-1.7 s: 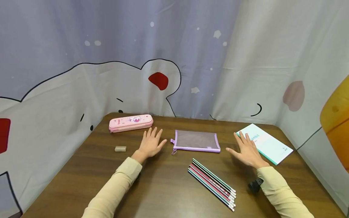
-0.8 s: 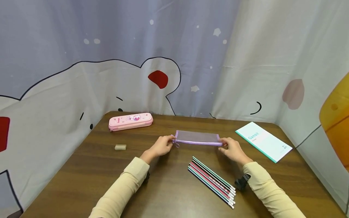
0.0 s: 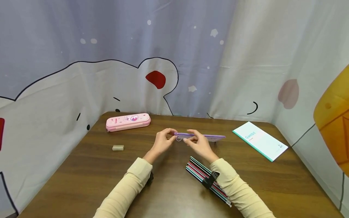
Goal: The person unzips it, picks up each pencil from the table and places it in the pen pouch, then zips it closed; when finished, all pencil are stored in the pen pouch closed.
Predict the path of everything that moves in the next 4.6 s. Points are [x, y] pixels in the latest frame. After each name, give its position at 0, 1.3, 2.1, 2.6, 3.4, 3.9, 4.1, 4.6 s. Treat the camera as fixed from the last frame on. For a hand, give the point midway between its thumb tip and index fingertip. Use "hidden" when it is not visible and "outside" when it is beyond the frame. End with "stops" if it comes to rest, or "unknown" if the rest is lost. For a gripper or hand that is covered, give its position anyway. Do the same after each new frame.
purple mesh zipper pouch: [201, 137] [205, 138] [189, 138] [188, 134] [184, 139] [182, 145] stops
left hand: [175, 134] [179, 138] [167, 135] [171, 134] [183, 141] [183, 141] [182, 141] [178, 134]
right hand: [185, 134] [189, 136] [215, 131] [199, 133] [184, 139] [183, 142] [183, 142] [192, 152]

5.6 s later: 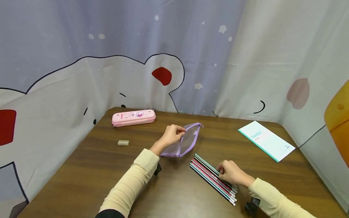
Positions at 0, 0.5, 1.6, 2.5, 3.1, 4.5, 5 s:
purple mesh zipper pouch: [183, 141] [184, 141] [188, 145] [189, 143] [189, 144] [190, 146] [192, 144]
green striped pencil: [215, 170] [217, 149] [193, 139] hidden hidden hidden hidden
black striped pencil: [215, 173] [215, 173] [215, 173] [215, 173] [216, 172] [197, 136] hidden
left hand: [183, 132] [185, 130] [191, 132] stops
right hand: [217, 173] [214, 149] [191, 140] [212, 171] [214, 170] [193, 138] [203, 153]

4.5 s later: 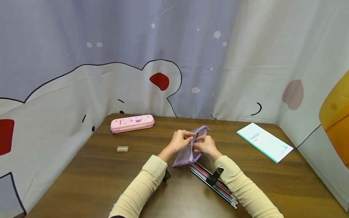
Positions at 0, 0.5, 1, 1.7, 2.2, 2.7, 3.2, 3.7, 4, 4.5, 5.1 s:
black striped pencil: [214, 177] [214, 177] [215, 177] [218, 148] [200, 147] [194, 139] hidden hidden hidden hidden hidden
red striped pencil: [213, 179] [213, 179] [213, 179] [213, 179] [213, 179] [213, 179] [213, 179] [213, 179] [214, 179] [217, 168] [201, 143]
right hand: [192, 142] [202, 156] [214, 175] [214, 145] [197, 144] [192, 141] [196, 146] [211, 177] [212, 178] [213, 167] [198, 141]

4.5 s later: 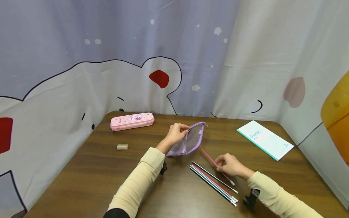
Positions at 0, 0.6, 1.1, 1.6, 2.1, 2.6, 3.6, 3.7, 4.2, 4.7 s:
red striped pencil: [217, 166] [201, 141] hidden hidden hidden hidden hidden hidden hidden hidden
dark blue striped pencil: [215, 177] [215, 177] [215, 177] [215, 172] [215, 168] [213, 140] hidden hidden hidden hidden
right hand: [213, 165] [198, 139] [192, 138] unknown

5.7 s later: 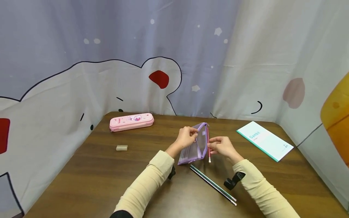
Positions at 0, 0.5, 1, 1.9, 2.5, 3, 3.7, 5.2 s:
red striped pencil: [209, 144] [203, 143] [197, 139] [195, 136] [194, 137] [195, 136] hidden hidden
green striped pencil: [213, 182] [213, 182] [213, 182] [213, 183] [217, 175] [219, 149] [202, 143] [197, 138]
dark blue striped pencil: [213, 186] [213, 186] [213, 186] [213, 186] [213, 186] [213, 186] [213, 186] [227, 173]
right hand: [206, 143] [200, 140] [196, 140] [211, 183] [214, 176] [214, 146] [199, 140] [224, 172]

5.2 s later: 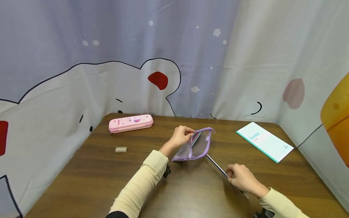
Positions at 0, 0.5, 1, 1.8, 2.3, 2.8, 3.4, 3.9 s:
dark blue striped pencil: [226, 175] [223, 146] [205, 146] hidden hidden hidden hidden hidden
left hand: [192, 132] [193, 132] [197, 134] [195, 136] [191, 146] [174, 150] [176, 135] [215, 140]
right hand: [224, 174] [218, 144] [202, 142] [212, 141] [213, 147] [215, 143] stops

